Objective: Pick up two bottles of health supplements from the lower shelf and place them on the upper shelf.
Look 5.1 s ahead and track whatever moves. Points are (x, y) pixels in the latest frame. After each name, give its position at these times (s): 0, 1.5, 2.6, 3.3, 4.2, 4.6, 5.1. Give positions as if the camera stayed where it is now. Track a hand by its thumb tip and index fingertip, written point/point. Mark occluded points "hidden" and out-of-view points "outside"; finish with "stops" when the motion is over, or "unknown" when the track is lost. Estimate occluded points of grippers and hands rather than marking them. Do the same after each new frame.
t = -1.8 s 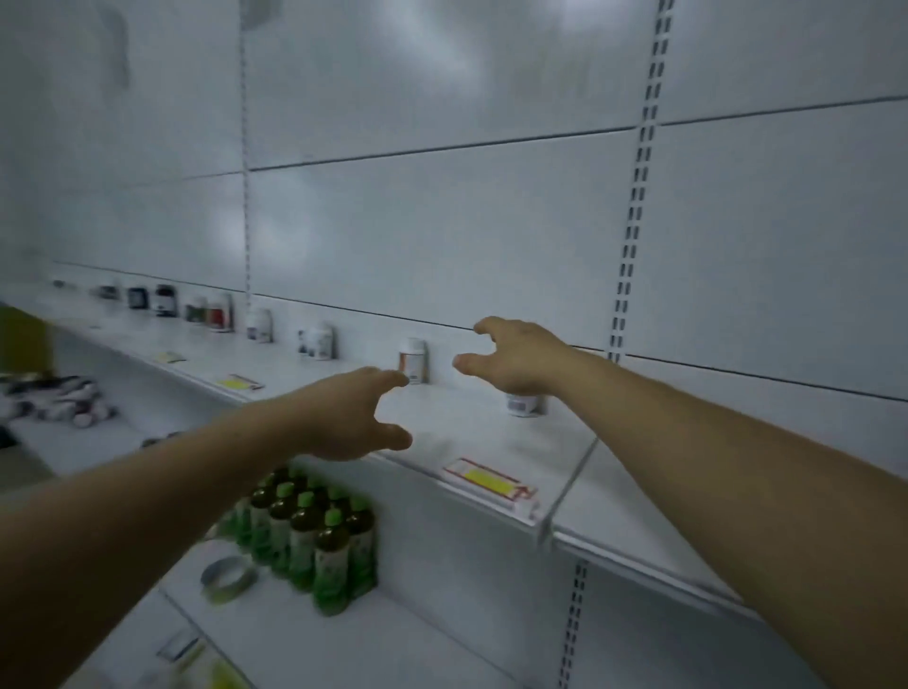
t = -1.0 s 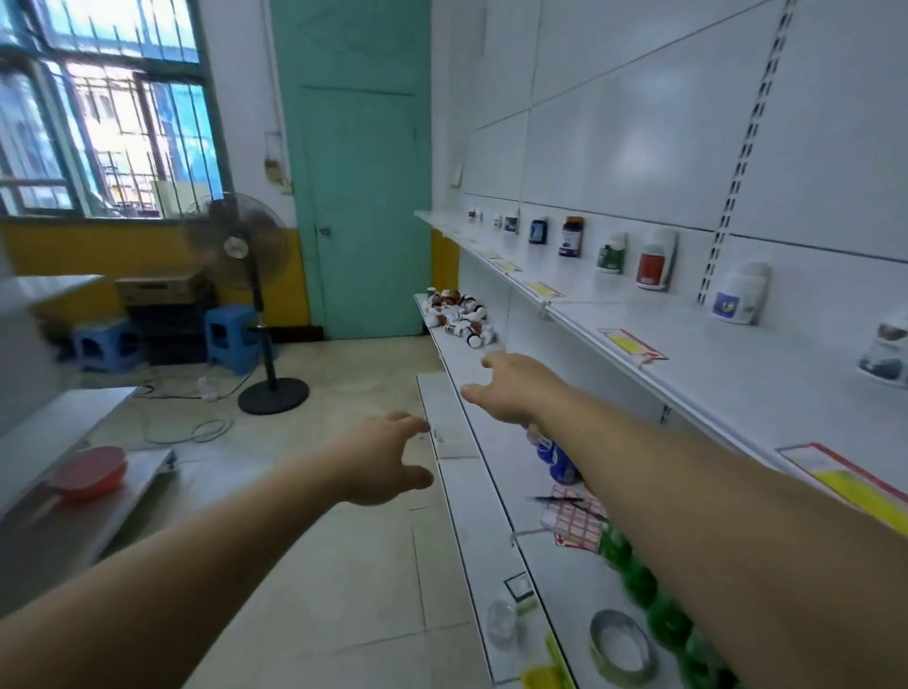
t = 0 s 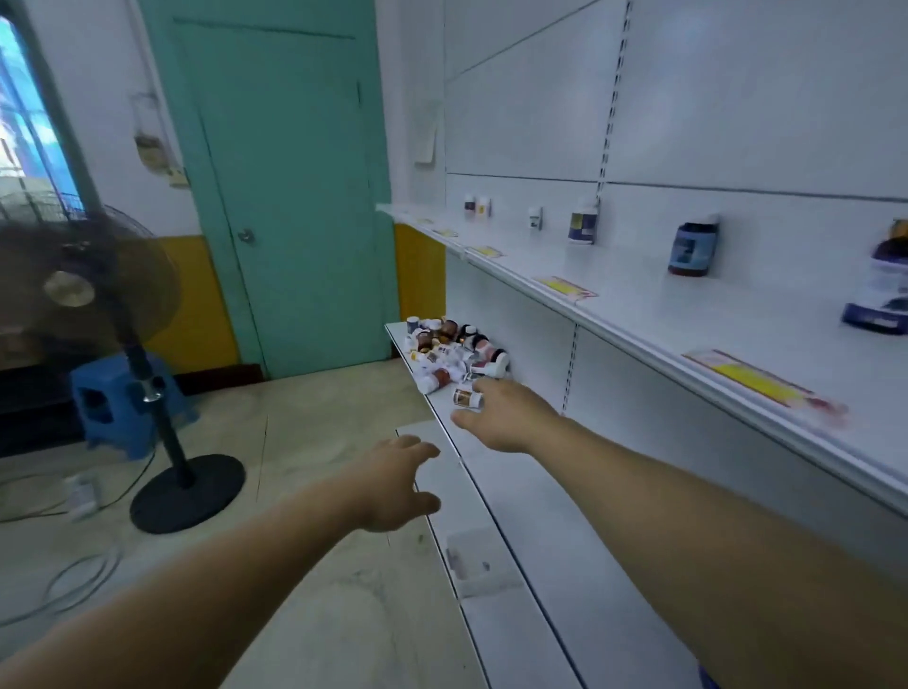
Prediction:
white bottle with blue and white label: hidden (428, 371) (336, 222) (325, 209) (624, 335) hidden outside
white bottle with red label: hidden (435, 371) (349, 235) (299, 206) (596, 382) hidden hidden
left hand: (442, 495)/(440, 439) (426, 371)/(425, 372) (335, 236)/(338, 207) (323, 218)/(332, 185) (594, 379)/(664, 280) unknown
right hand: (450, 410)/(472, 380) (417, 375)/(442, 382) (359, 226)/(366, 229) (307, 180)/(332, 190) (667, 280)/(735, 318) unknown

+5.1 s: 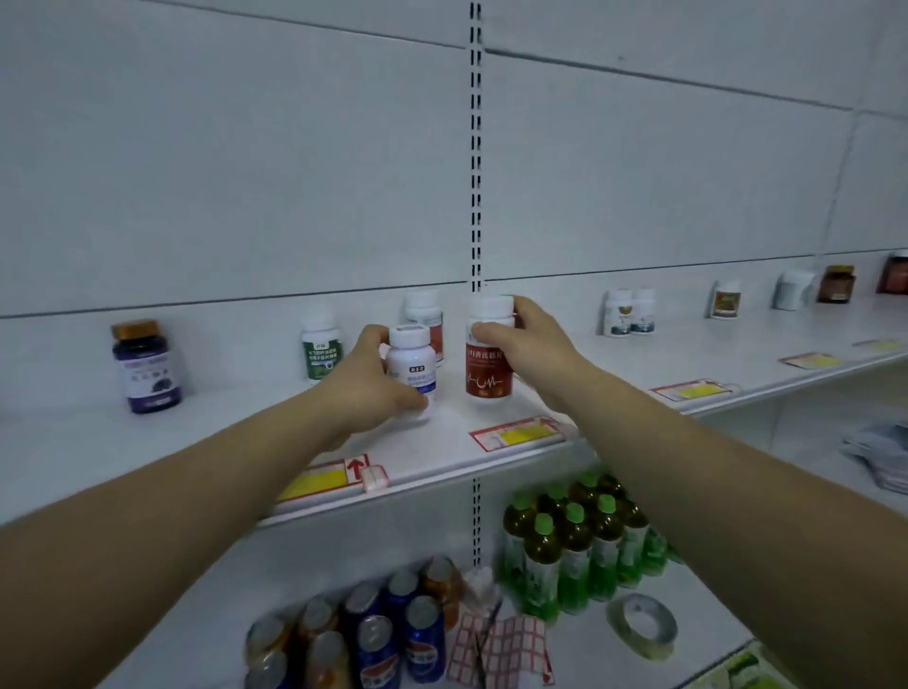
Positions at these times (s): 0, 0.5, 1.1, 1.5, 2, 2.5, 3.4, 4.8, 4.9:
white bottle with blue and white label: (411, 367) (425, 359) (441, 358) (537, 350) (539, 338) (540, 331) hidden hidden hidden
white bottle with red label: (490, 347) (462, 328) stops
left hand: (429, 404)/(404, 339) (435, 387)/(417, 334) (452, 381)/(431, 337) (544, 373)/(528, 334) (551, 357)/(527, 323) (552, 351)/(523, 328) (82, 612)/(15, 511) unknown
right hand: (473, 325)/(484, 306) (453, 340)/(460, 306) (466, 349)/(472, 317) (574, 352)/(572, 343) (582, 363)/(573, 346) (580, 363)/(574, 349) (34, 412)/(89, 363) unknown

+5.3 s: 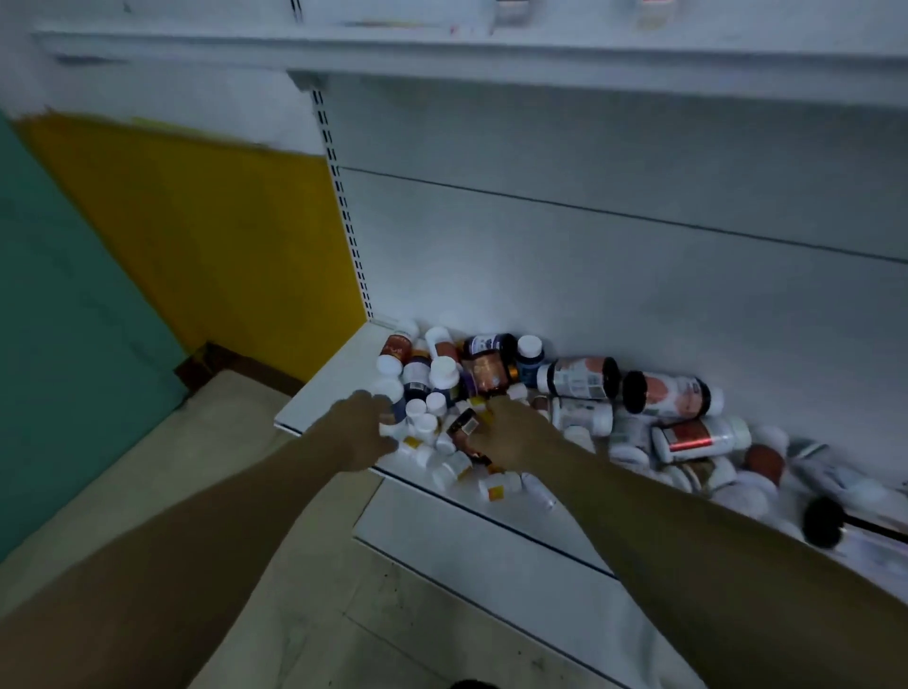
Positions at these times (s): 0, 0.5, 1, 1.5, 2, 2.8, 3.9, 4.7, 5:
white bottle with navy and yellow label: (389, 398) (383, 390) (304, 341) (183, 307) hidden hidden hidden hidden hidden
amber bottle with gold cap: (468, 430) (477, 415) (423, 347) (740, 401) hidden hidden hidden hidden hidden
left hand: (400, 439)/(389, 399) (392, 401)/(380, 366) (279, 344)/(294, 339) (119, 367)/(228, 255) unknown
right hand: (463, 429)/(479, 430) (465, 432)/(494, 406) (411, 320)/(419, 323) unknown

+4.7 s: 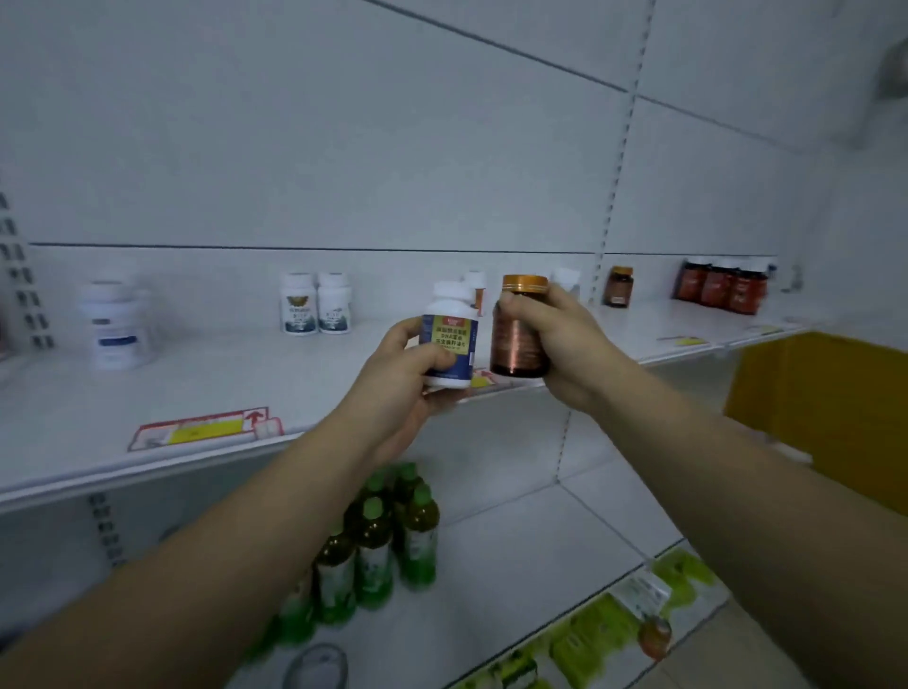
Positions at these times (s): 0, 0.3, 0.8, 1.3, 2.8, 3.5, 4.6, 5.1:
white bottle with navy and yellow label: (450, 335) (287, 335) outside outside hidden hidden hidden hidden
amber bottle with gold cap: (521, 327) (364, 312) outside outside outside hidden hidden hidden
left hand: (447, 361)/(448, 324) (293, 366)/(282, 323) outside outside unknown
right hand: (496, 297)/(504, 288) (340, 268)/(339, 272) outside outside outside unknown

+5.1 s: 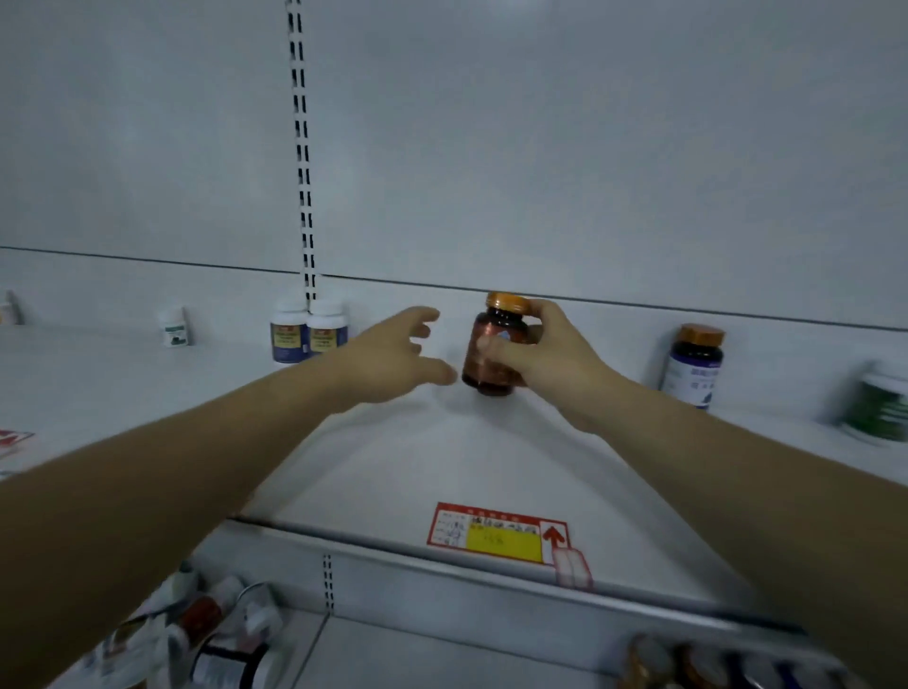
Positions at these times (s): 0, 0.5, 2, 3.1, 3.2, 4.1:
amber bottle with gold cap: (497, 344) outside outside outside outside hidden
left hand: (459, 372)/(442, 310) outside outside outside outside unknown
right hand: (476, 336)/(503, 303) outside outside outside outside unknown

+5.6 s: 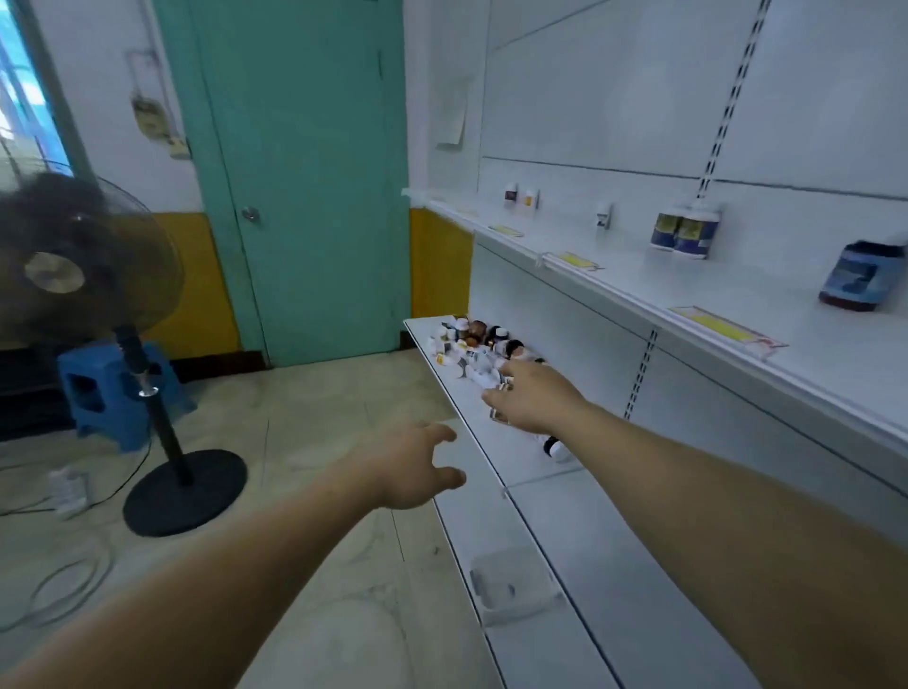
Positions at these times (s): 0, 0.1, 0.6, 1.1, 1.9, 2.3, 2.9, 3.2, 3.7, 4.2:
small white bottle with yellow label: hidden hidden (446, 362) (446, 362) (433, 322) (395, 237) (393, 184) (424, 183) (484, 202) (528, 204)
white bottle with orange and green label: hidden hidden (462, 373) (462, 373) (459, 344) (417, 253) (417, 189) (454, 186) (508, 204) (537, 207)
left hand: (465, 471)/(453, 428) (442, 436)/(437, 401) (425, 359)/(426, 347) (426, 344)/(437, 334) (430, 323)/(433, 316) (392, 240)/(402, 222) (390, 194)/(396, 169) (424, 190)/(428, 168) (483, 209)/(488, 192) (525, 207)/(536, 191)
right hand: (482, 389)/(501, 369) (473, 371)/(492, 354) (463, 332)/(480, 332) (447, 342)/(464, 346) (450, 331)/(454, 329) (398, 233)/(406, 239) (401, 169)/(402, 173) (435, 166)/(444, 167) (491, 186)/(505, 181) (519, 192)/(534, 188)

